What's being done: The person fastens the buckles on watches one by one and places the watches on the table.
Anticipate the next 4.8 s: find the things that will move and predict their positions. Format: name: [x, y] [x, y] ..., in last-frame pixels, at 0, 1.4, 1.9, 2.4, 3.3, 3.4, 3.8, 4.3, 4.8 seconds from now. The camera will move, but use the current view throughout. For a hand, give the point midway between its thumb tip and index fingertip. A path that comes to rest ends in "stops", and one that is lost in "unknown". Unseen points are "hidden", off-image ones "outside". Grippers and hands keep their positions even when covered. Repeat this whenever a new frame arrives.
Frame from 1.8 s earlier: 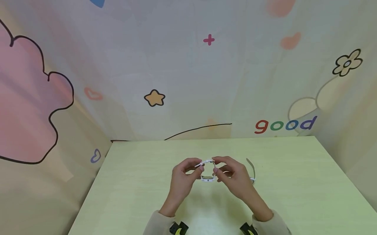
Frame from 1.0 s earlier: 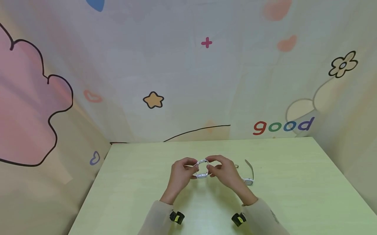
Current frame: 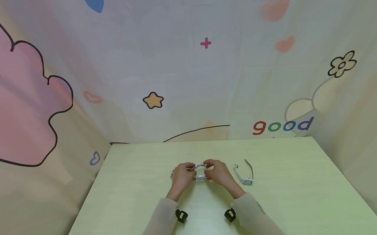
left hand: [197, 165] [198, 160] [201, 158] [209, 158] [225, 160] [227, 161] [233, 164] [234, 169] [235, 167]
right hand: [205, 164] [208, 162] [214, 160] [227, 159] [245, 158] [247, 159] [250, 161] [250, 165] [252, 165]

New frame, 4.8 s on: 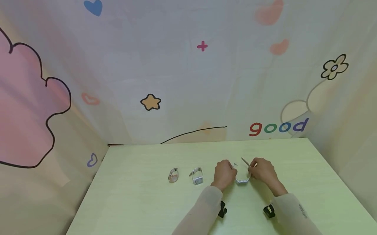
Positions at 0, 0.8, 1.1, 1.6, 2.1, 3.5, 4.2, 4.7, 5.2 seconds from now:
white strap watch: [242, 178] [234, 172] [232, 171] [224, 169] [216, 171] [211, 169] [207, 170] [204, 169] [204, 169]
left hand: [232, 168] [228, 153] [224, 153] [215, 153] [210, 154] [205, 155] [205, 157] stops
right hand: [248, 166] [241, 157] [238, 155] [232, 155] [225, 156] [216, 162] [211, 164] stops

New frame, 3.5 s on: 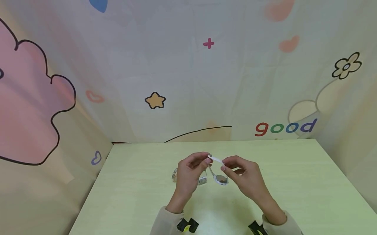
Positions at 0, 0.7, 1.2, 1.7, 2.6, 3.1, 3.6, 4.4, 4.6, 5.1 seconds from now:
white strap watch: [220, 172] [216, 174] [212, 173] [212, 173] [212, 173] [212, 173] [212, 173] [204, 169] [205, 169] [208, 170]
left hand: [211, 155] [210, 157] [208, 158] [208, 157] [211, 161] [213, 162] [212, 162] [211, 163] [212, 164] [213, 166]
right hand: [222, 163] [216, 165] [214, 165] [214, 166] [214, 167] [213, 167] [214, 169] [215, 164] stops

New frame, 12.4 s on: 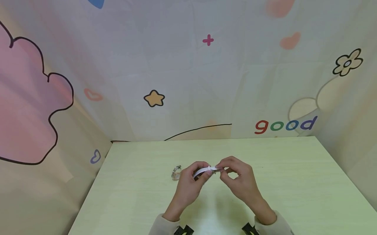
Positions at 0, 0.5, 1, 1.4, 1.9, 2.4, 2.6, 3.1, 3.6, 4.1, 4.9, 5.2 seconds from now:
right hand: [219, 166] [216, 165] [214, 165] [214, 165] [214, 165] [214, 167] [214, 167] [216, 166] [216, 168] [216, 166] [212, 171] [213, 170]

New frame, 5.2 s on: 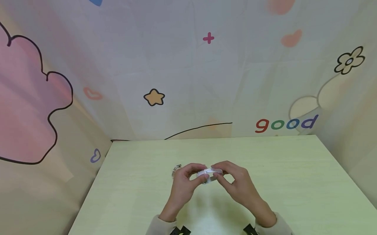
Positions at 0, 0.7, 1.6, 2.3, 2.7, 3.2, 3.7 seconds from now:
white strap watch: [209, 174] [211, 172] [212, 176] [212, 175] [217, 172] [226, 168] [231, 168]
left hand: [209, 168] [209, 165] [211, 167] [208, 165] [214, 162] [221, 159] [226, 159]
right hand: [213, 169] [218, 164] [216, 166] [216, 167] [222, 163] [230, 158] [234, 158]

